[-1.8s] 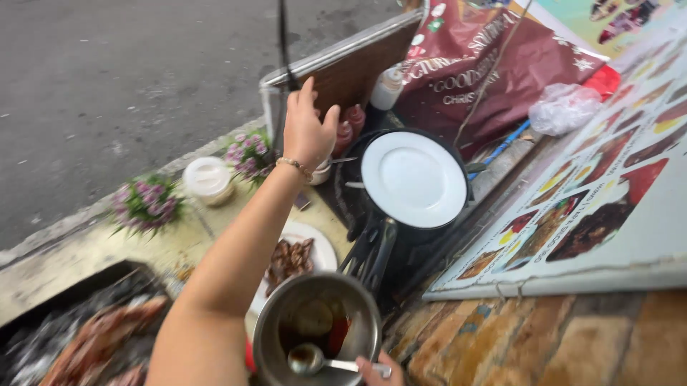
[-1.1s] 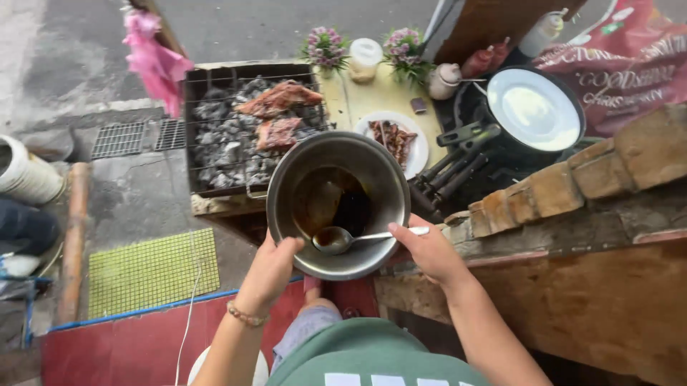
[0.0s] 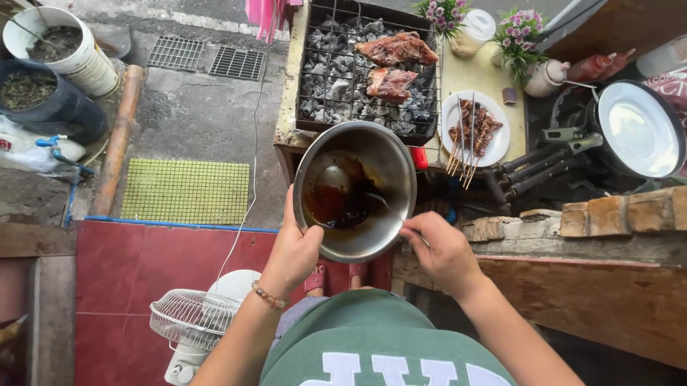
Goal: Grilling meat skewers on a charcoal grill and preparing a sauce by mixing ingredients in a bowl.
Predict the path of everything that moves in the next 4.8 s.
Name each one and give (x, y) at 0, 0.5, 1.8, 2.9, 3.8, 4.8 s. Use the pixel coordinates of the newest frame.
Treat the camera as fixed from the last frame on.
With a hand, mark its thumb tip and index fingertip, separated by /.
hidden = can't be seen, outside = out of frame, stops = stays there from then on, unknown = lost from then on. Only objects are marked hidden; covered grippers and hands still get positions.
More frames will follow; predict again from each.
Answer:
stainless steel mixing bowl: (355, 192) (353, 182) (355, 191) (368, 220) (420, 254) (352, 219)
metal spoon: (384, 205) (382, 184) (380, 206) (402, 236) (422, 278) (370, 237)
left hand: (315, 236)/(300, 178) (319, 233)/(295, 178) (324, 234)/(295, 194) (337, 246)/(316, 211) (319, 143)/(293, 105) (274, 173)/(264, 173)
right hand: (399, 229)/(401, 223) (396, 208)/(397, 201) (396, 221)/(398, 221) (426, 226)/(436, 228) (449, 268)/(449, 267) (389, 219)/(386, 218)

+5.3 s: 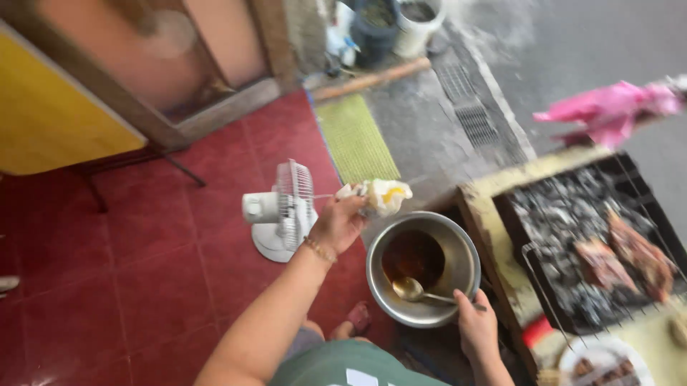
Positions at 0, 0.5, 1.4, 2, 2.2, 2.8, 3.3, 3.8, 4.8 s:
stainless steel mixing bowl: (423, 269) (186, 244) outside outside outside outside stops
metal spoon: (427, 295) (212, 270) outside outside outside outside stops
butter block in white wrapper: (378, 196) (1, 268) outside outside outside outside outside outside outside
left hand: (366, 198)/(364, 189) outside outside outside outside outside outside outside outside
right hand: (458, 292)/(455, 290) (250, 243)/(251, 238) outside outside outside outside outside outside outside

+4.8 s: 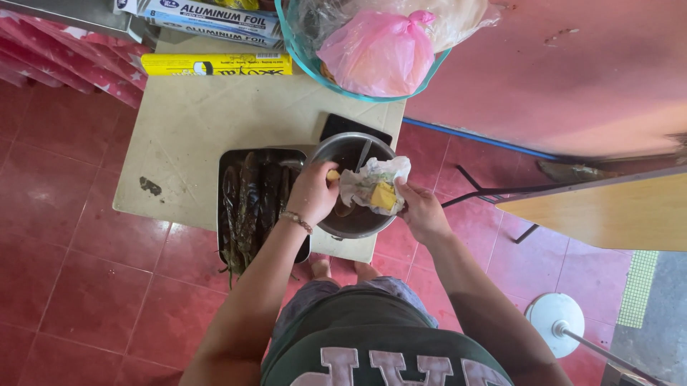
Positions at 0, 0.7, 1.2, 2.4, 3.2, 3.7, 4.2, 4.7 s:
metal spoon: (363, 157) (363, 157) (363, 157) (349, 189) (365, 190) (360, 205) (366, 188) (385, 201)
butter block in white wrapper: (378, 188) (380, 193) (385, 189) (306, 169) (328, 170) (337, 173) (303, 162) (319, 158)
small yellow butter piece: (333, 175) (312, 195) stops
left hand: (337, 179)/(337, 166) (372, 187)/(374, 182) (358, 176)/(341, 158) (303, 192)/(282, 165) (333, 188)/(307, 163) (340, 185)/(320, 165) (310, 178)/(284, 161) (332, 180)/(304, 156)
right hand: (397, 176)/(387, 183) (387, 179)/(379, 189) (406, 178)/(394, 179) (361, 172)/(360, 172) (387, 207)/(384, 205) (382, 218)/(376, 214) (402, 216)/(393, 204) (410, 225)/(401, 214)

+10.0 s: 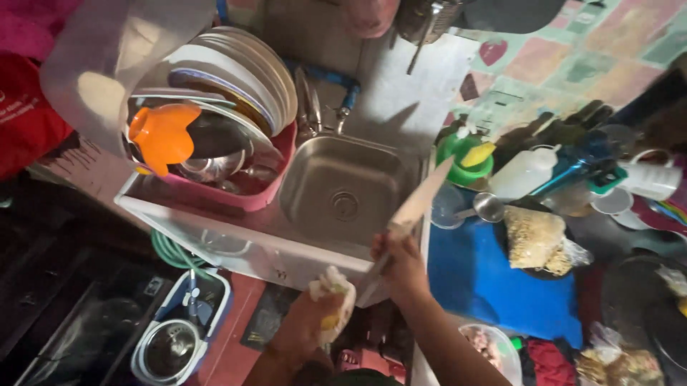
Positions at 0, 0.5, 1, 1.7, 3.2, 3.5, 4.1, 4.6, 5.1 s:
butter block in white wrapper: (332, 303) (276, 237) (258, 237) (257, 222) (290, 222) (294, 224) (323, 215) (368, 191) (386, 188)
large kitchen knife: (408, 218) (334, 159) (312, 154) (316, 177) (303, 161) (307, 165) (373, 201) (414, 221) (427, 225)
left hand: (334, 340)/(345, 289) (287, 234)/(286, 227) (268, 234)/(275, 226) (267, 218)/(274, 212) (291, 222)/(296, 218) (295, 222)/(299, 219) (329, 207)/(329, 208) (356, 177)/(359, 191) (375, 186)/(370, 181)
right hand: (390, 236)/(389, 239) (321, 160)/(319, 155) (314, 139)/(314, 134) (311, 165)/(304, 169) (322, 149)/(312, 132) (305, 167)/(302, 167) (367, 222)/(373, 220) (406, 244)/(412, 249) (422, 251)/(425, 257)

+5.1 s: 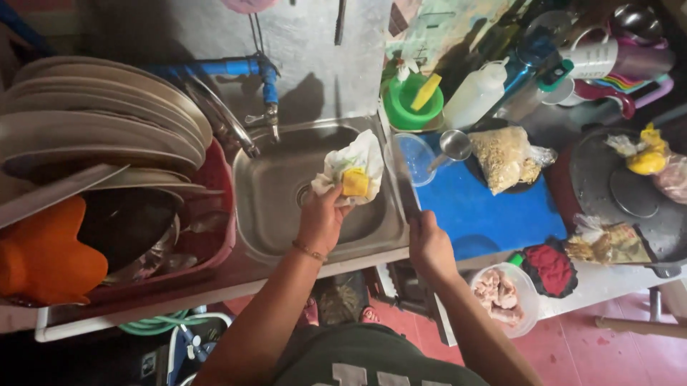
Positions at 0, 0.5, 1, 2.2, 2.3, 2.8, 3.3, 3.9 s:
butter block in white wrapper: (352, 175) (356, 175) (364, 179) (368, 196) (368, 194) (369, 200) (366, 193) (366, 191)
large kitchen knife: (406, 193) (377, 191) (372, 191) (369, 185) (373, 183) (376, 182) (367, 171) (357, 170)
left hand: (340, 180)/(331, 172) (351, 187)/(344, 180) (366, 185)/(358, 184) (341, 177)/(377, 170) (342, 178)/(377, 172) (353, 184)/(381, 177) (344, 167)/(375, 171) (344, 165)/(363, 174)
right hand: (412, 222)/(417, 225) (390, 230)/(396, 236) (387, 229)/(394, 235) (386, 212)/(386, 230) (385, 210)/(392, 228) (370, 220)/(403, 215) (365, 210)/(387, 193) (361, 205)/(387, 191)

